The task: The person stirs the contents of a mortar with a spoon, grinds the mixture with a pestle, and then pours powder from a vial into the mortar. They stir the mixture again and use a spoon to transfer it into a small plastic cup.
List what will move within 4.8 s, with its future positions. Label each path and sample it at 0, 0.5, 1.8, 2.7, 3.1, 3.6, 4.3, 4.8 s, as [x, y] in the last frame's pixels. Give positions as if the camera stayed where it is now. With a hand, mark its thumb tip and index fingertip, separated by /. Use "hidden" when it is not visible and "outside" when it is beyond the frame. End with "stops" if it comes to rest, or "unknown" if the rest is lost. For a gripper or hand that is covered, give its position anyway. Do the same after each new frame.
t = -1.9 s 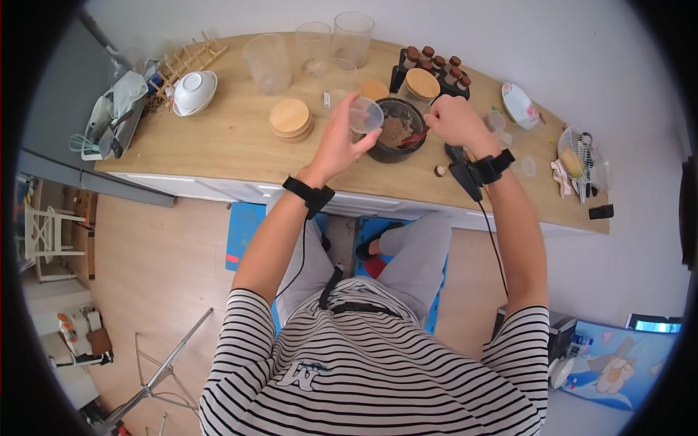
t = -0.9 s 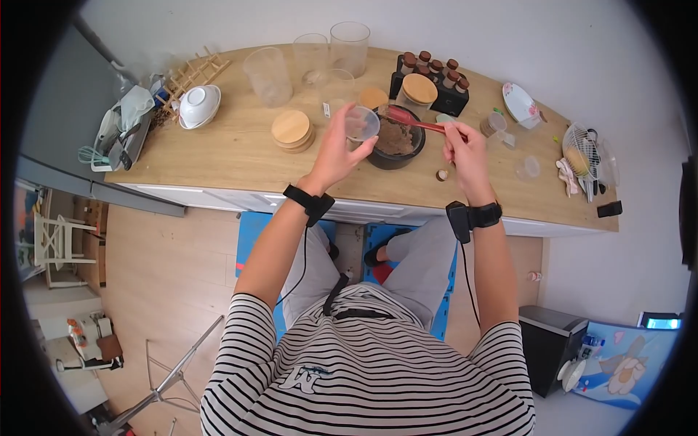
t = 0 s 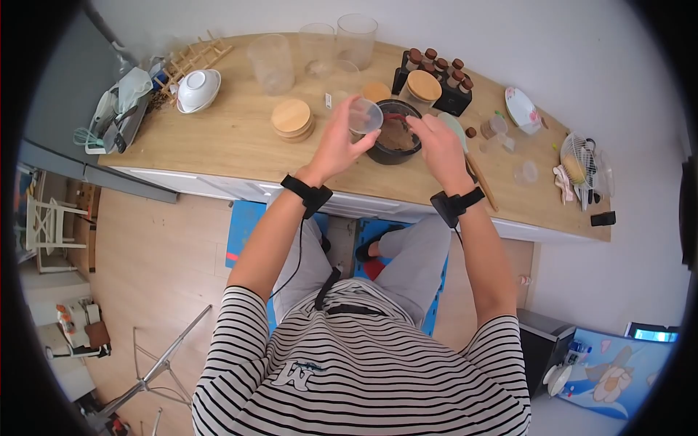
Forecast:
red silicone spatula: [401, 118] [414, 137] [381, 116] [425, 131] [404, 138] [412, 132] [402, 111] [408, 132]
right hand: [417, 132]/[411, 123] [430, 133]/[431, 132] [417, 143]/[414, 133] [440, 134]/[439, 133] [427, 139]/[426, 139] [438, 136]/[433, 139] [426, 132]/[428, 127] [418, 140]/[416, 136]

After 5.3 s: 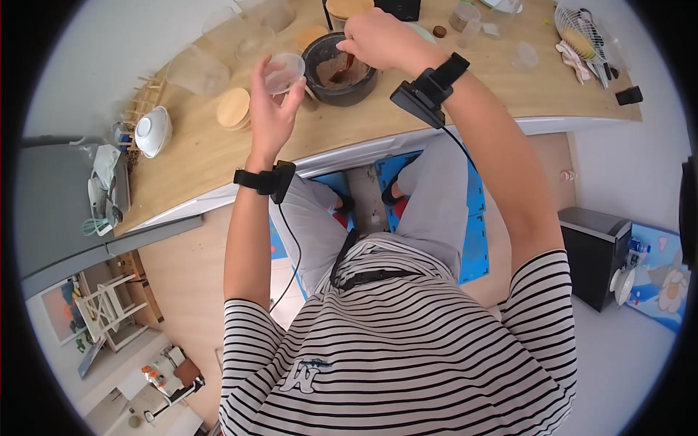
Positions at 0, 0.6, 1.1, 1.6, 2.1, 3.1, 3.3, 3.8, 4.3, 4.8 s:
red silicone spatula: [349, 61] [360, 50] [354, 63] [360, 49] [291, 59] [364, 69] [355, 67] [358, 51] [298, 55] [348, 60]
right hand: [346, 46]/[357, 42] [362, 34]/[379, 34] [372, 53]/[374, 56] [391, 40]/[386, 47] [332, 69]/[321, 60] [377, 54]/[382, 56] [379, 56]/[376, 59] [390, 42]/[383, 47] [328, 61]/[327, 53] [368, 72]/[361, 65]

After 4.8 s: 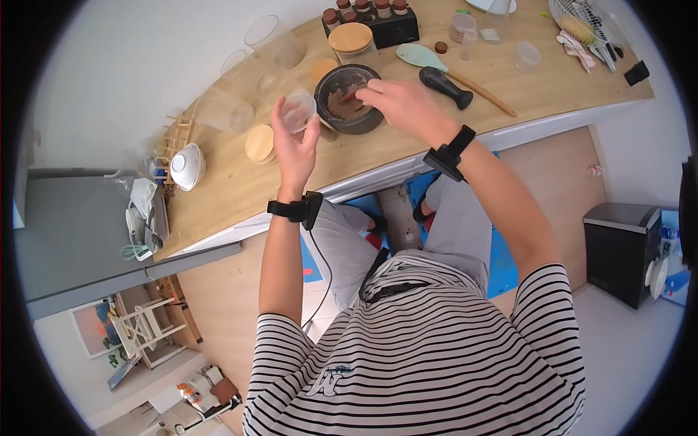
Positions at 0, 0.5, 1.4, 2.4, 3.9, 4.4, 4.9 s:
red silicone spatula: [353, 93] [359, 99] [330, 83] [362, 98] [363, 99] [361, 99] [360, 89]
right hand: [374, 101]/[366, 96] [378, 85]/[379, 87] [357, 63]/[353, 67] [379, 83]/[377, 87] [377, 97]/[370, 94] [376, 84]/[377, 87] [385, 78]/[383, 85]

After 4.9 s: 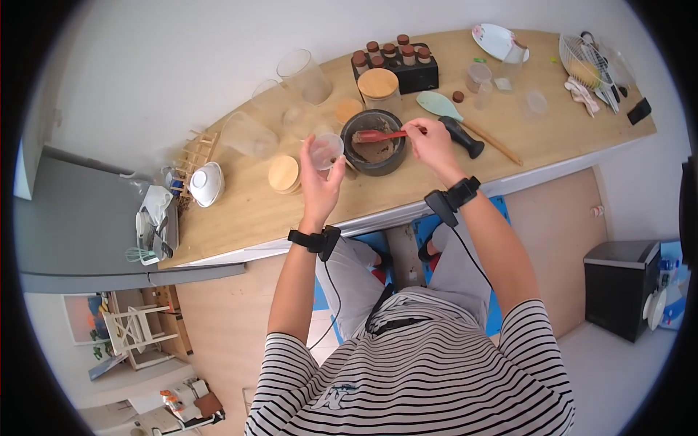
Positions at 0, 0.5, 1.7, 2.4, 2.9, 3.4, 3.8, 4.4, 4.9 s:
red silicone spatula: [384, 135] [364, 140] [367, 127] [389, 135] [377, 135] [389, 120] [360, 136] [400, 133] [402, 121]
right hand: [407, 127]/[405, 133] [372, 126]/[369, 123] [367, 116]/[379, 117] [395, 110]/[395, 109] [400, 126]/[402, 133] [402, 112]/[399, 119] [364, 146]/[359, 140] [393, 123]/[397, 125] [407, 113]/[405, 120]

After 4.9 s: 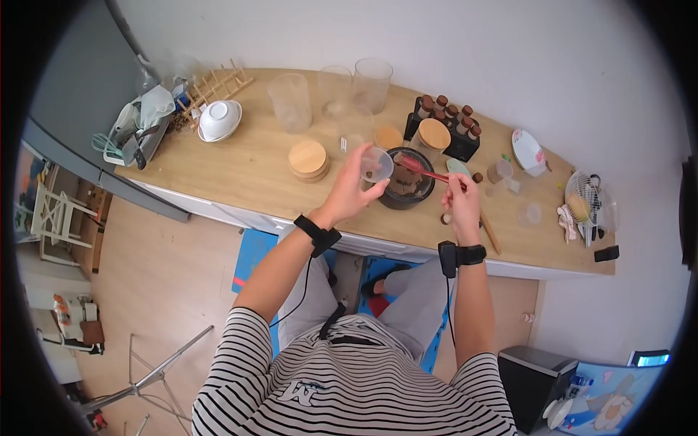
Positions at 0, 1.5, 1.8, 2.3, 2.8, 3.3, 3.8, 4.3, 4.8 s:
clear plastic funnel cup: [375, 166] [371, 166] [371, 163] [387, 150] [438, 159] [491, 174] hidden hidden hidden
glass spice vial: hidden hidden hidden [372, 168] [409, 167] [407, 160] [405, 166] [396, 165] [401, 161]
brown vial cap: [446, 218] [446, 218] [446, 218] [446, 218] [446, 218] [446, 218] [446, 218] [455, 200] [466, 174]
left hand: [386, 184]/[370, 143] [383, 189]/[369, 143] [382, 188]/[364, 143] [380, 176]/[376, 160] [411, 180]/[412, 162] [414, 171]/[411, 153] [412, 179]/[407, 161] [408, 177]/[394, 167] [414, 168]/[402, 161]
right hand: [451, 173]/[444, 177] [365, 182]/[374, 146] [367, 181]/[373, 145] [379, 165]/[390, 130] [432, 164]/[445, 143] [480, 172]/[492, 167] [447, 190]/[462, 173] [439, 215]/[450, 210] [467, 173]/[474, 162]

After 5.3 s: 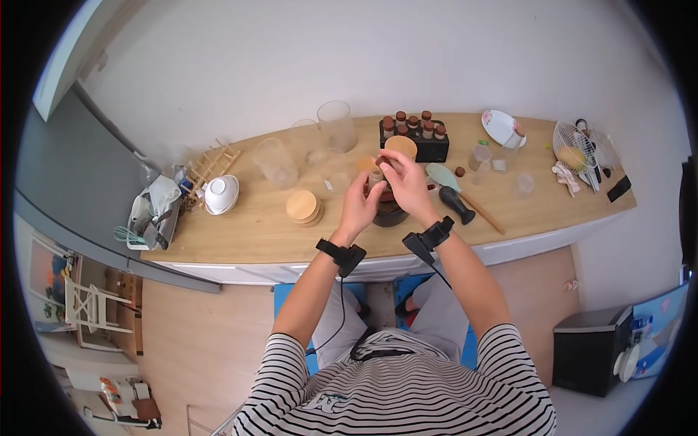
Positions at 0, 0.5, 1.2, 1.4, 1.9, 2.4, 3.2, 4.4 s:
glass spice vial: [374, 179] [385, 178] [386, 175] [386, 177] [390, 174] [386, 176] [415, 130] hidden
brown vial cap: [381, 161] [390, 172] [395, 169] [394, 169] [392, 169] [389, 170] [426, 121] hidden
left hand: [383, 185]/[379, 177] [388, 186]/[385, 174] [388, 185]/[386, 169] [391, 186]/[390, 169] [392, 185]/[392, 168] [388, 182]/[384, 166] [374, 190]/[374, 184] [373, 191]/[371, 187]
right hand: [383, 165]/[380, 154] [395, 180]/[388, 169] [390, 161]/[395, 170] [393, 173]/[399, 175] [394, 167]/[400, 167] [389, 176]/[390, 168] [425, 125]/[426, 115] [456, 154]/[456, 149]

